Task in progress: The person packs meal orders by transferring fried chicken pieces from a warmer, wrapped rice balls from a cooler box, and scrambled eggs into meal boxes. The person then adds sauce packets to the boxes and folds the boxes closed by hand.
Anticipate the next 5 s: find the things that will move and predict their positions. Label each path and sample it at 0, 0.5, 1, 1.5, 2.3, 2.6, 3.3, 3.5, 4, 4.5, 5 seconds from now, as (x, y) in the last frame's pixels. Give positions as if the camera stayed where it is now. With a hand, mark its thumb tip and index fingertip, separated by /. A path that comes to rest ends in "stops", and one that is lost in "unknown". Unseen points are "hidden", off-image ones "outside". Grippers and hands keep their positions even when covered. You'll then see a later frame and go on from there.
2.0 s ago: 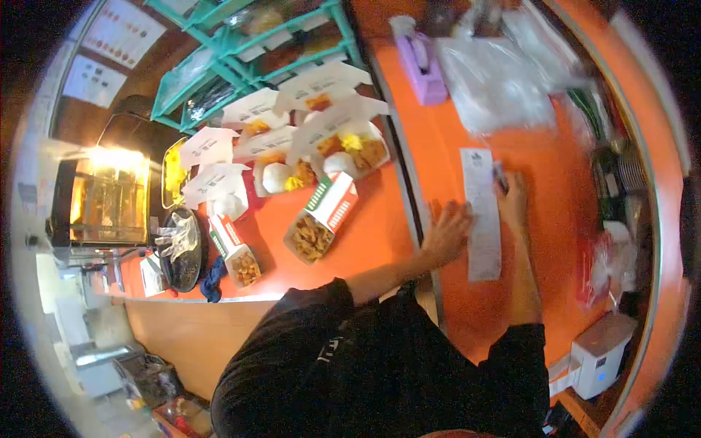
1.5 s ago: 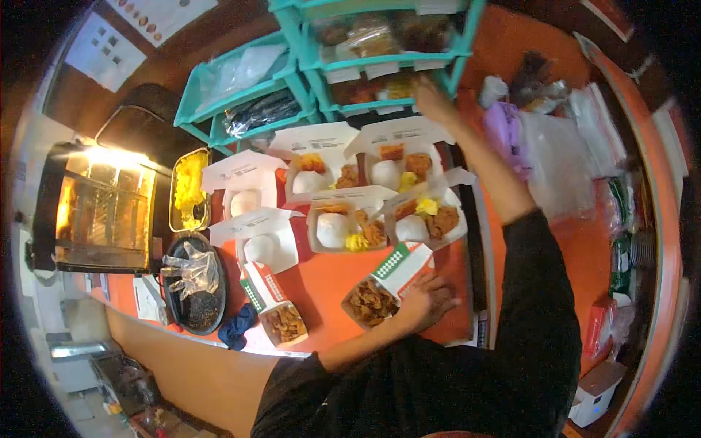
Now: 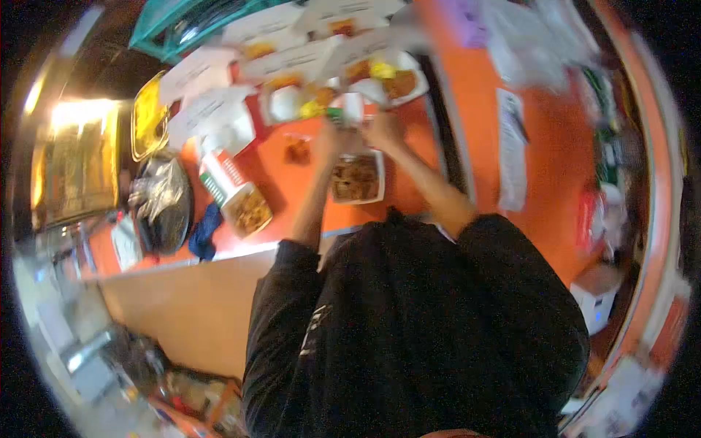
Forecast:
small chicken bites box: (357, 170) (361, 163) (350, 180) (359, 175) (378, 173) (381, 171) (431, 169) (424, 161) (410, 166) stops
left hand: (349, 128)/(336, 122) (330, 184)/(337, 165) (331, 205)/(320, 189) (335, 176)/(337, 179) (379, 192)/(381, 183) (379, 187)/(383, 178) (421, 202)/(418, 190) (412, 208)/(411, 194) (409, 231)/(411, 219) (372, 197)/(360, 186) (394, 207)/(398, 202)
right hand: (359, 123)/(374, 116) (404, 164)/(396, 154) (393, 171)/(400, 156) (398, 164)/(387, 156) (403, 183)/(391, 177) (411, 178)/(397, 176) (452, 190)/(448, 181) (446, 181)/(442, 179) (421, 186)/(412, 189) (411, 193)/(406, 192) (427, 190)/(421, 188)

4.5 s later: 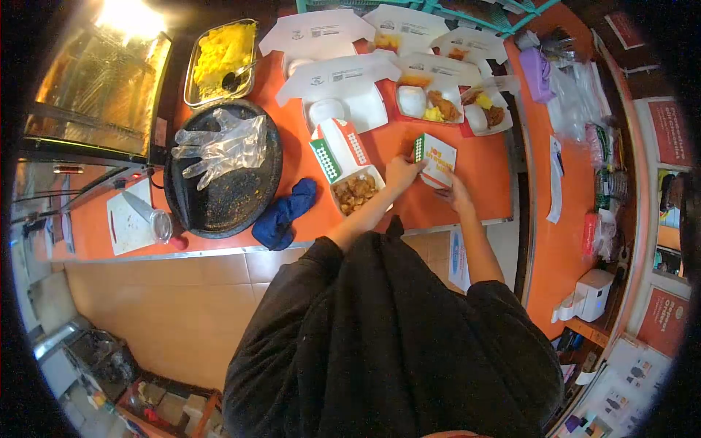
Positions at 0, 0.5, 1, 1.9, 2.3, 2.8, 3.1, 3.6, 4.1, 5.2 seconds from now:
small chicken bites box: (435, 161) (439, 162) (437, 157) (453, 159) stops
left hand: (422, 164)/(409, 160) (439, 173)/(439, 173) (433, 174)/(436, 170) (417, 174)/(412, 171) (53, 233)/(62, 231) unknown
right hand: (448, 167)/(439, 172) (458, 167)/(449, 171) (451, 164)/(448, 174) (457, 169)/(455, 154) (417, 149)/(424, 148) (375, 172)/(378, 167) (412, 188)/(417, 187) (411, 188)/(416, 190) (402, 124)/(408, 125) (234, 212)/(242, 214)

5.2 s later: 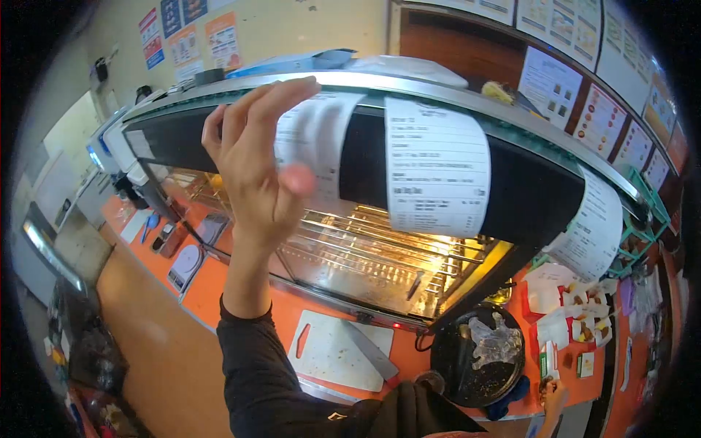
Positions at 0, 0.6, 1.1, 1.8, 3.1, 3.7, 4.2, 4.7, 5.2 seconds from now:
small chicken bites box: (548, 372) (548, 372) (548, 372) (545, 385) (561, 380) (559, 377) (596, 362) (612, 364) (612, 364)
meal box with chicken, rice and egg: (601, 332) (601, 332) (601, 332) (601, 332) (601, 332) (601, 332) (601, 332) (601, 333) (599, 364)
left hand: (333, 181)/(311, 83) (298, 159)/(298, 96) (280, 234)/(211, 193) (551, 361)/(542, 353) (553, 384)/(550, 383) (546, 386)/(539, 383) (587, 364)/(581, 363) (598, 343)/(595, 337) (594, 365)/(593, 359)
right hand: (549, 385)/(551, 386) (545, 383)/(545, 385) (558, 427)/(559, 429) (556, 359)/(558, 354) (563, 382)/(555, 386) (553, 383)/(555, 376) (582, 368)/(580, 364) (610, 331)/(609, 329) (605, 369)/(607, 363)

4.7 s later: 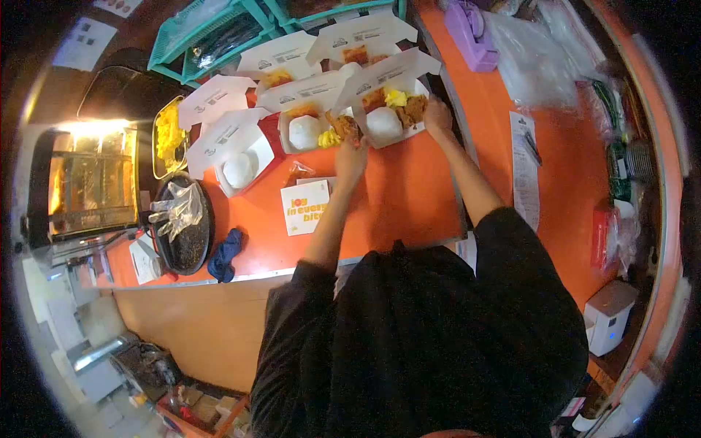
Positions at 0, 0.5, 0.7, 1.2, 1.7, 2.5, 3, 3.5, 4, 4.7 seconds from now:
meal box with chicken, rice and egg: (394, 115) (399, 179) (402, 184) (401, 186) (401, 186) (403, 189) (405, 189) (401, 187) (405, 182) (407, 174)
left hand: (364, 142)/(354, 132) (361, 189)/(351, 178) (362, 183)/(353, 163) (358, 174)/(352, 161) (368, 189)/(364, 175) (376, 215)/(371, 170) (382, 213)/(406, 179) (388, 215)/(407, 192) (396, 207)/(415, 194) (402, 200)/(418, 184)
right hand: (429, 105)/(430, 101) (437, 187)/(440, 173) (443, 202)/(444, 188) (453, 182)/(458, 166) (427, 195)/(436, 195) (424, 207)/(441, 177) (427, 215)/(422, 175) (428, 213)/(425, 183) (492, 37)/(501, 38) (483, 69)/(487, 73)

